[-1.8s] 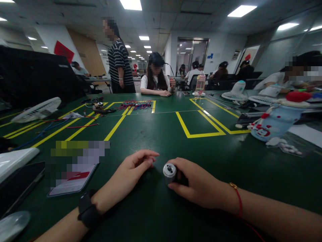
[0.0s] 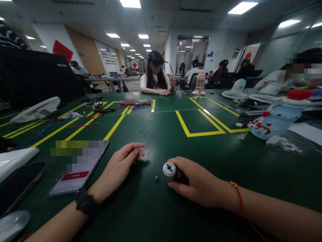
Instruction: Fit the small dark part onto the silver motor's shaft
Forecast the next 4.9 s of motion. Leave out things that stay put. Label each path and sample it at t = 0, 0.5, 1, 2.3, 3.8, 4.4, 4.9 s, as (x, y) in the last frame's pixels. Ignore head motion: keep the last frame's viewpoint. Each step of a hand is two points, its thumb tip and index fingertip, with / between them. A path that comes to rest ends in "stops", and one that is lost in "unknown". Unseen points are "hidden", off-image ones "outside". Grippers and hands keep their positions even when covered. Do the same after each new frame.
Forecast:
small dark metal pinion gear: (156, 178) (156, 178) (156, 178) (169, 166) (169, 167) (165, 163) (158, 178)
left hand: (141, 149)/(146, 146) (144, 159)/(151, 159) (149, 177)/(157, 174) (159, 168)/(173, 165) (158, 164)/(164, 161) (161, 161)/(166, 163) (158, 177)/(161, 179)

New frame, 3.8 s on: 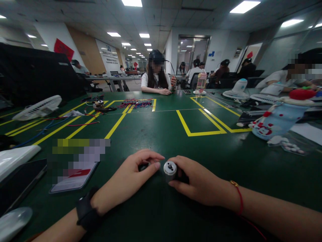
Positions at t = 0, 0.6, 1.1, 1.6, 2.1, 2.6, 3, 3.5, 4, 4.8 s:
small dark metal pinion gear: (170, 166) (166, 162) (159, 176) (158, 177) (158, 177) (158, 177) (159, 176) (170, 164) (171, 166) (171, 166)
left hand: (159, 163)/(165, 160) (163, 160)/(167, 162) (159, 175)/(162, 177) (144, 150)/(151, 147) (144, 154)/(152, 152) (149, 169)/(156, 166) (159, 176)/(160, 175) (166, 163)/(173, 163) (165, 170)/(175, 164) (152, 157)/(159, 161)

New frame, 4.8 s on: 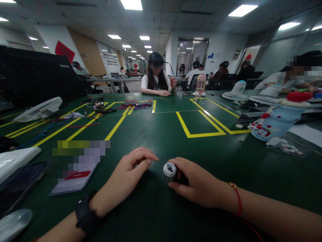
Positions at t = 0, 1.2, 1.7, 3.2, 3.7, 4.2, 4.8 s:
small dark metal pinion gear: (170, 168) (170, 166) (157, 161) (156, 179) (160, 169) (169, 165) (169, 167)
left hand: (152, 159)/(158, 162) (168, 166)/(173, 165) (157, 160)/(161, 160) (152, 175)/(157, 169) (159, 169)/(163, 170) (165, 165)/(174, 164) (156, 157)/(161, 156)

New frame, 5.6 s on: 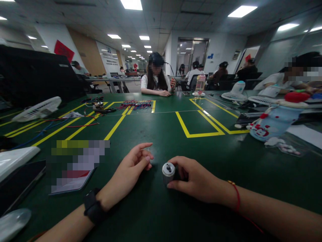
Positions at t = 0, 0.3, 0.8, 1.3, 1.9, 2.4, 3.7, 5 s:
small dark metal pinion gear: (169, 167) (169, 167) (168, 164) (159, 177) (157, 180) (157, 180) (169, 165) (169, 167)
left hand: (152, 156)/(154, 146) (161, 167)/(167, 163) (165, 162)/(170, 165) (158, 177)/(162, 178) (148, 156)/(155, 154) (142, 159)/(150, 159) (165, 165)/(173, 163) (148, 151)/(152, 152)

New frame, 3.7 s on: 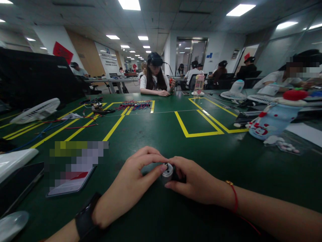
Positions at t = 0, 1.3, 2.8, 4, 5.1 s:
small dark metal pinion gear: (167, 165) (167, 167) (163, 160) (157, 179) (157, 179)
left hand: (163, 165)/(171, 164) (146, 152)/(150, 153) (161, 160)/(164, 161) (141, 150)/(145, 148) (144, 155)/(150, 154)

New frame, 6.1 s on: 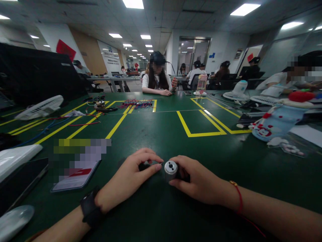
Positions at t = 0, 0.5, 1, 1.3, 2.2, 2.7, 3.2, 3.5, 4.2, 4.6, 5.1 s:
small dark metal pinion gear: (163, 164) (170, 165) (170, 165) (170, 165) (170, 165) (170, 165) (162, 163) (161, 176) stops
left hand: (161, 165)/(165, 164) (168, 164)/(177, 159) (156, 155)/(160, 155) (150, 151)/(153, 151) (154, 156)/(158, 156) (168, 164)/(173, 164) (160, 162)/(163, 165) (161, 174)/(164, 175) (147, 150)/(151, 148) (149, 152)/(153, 151) (149, 154)/(153, 153)

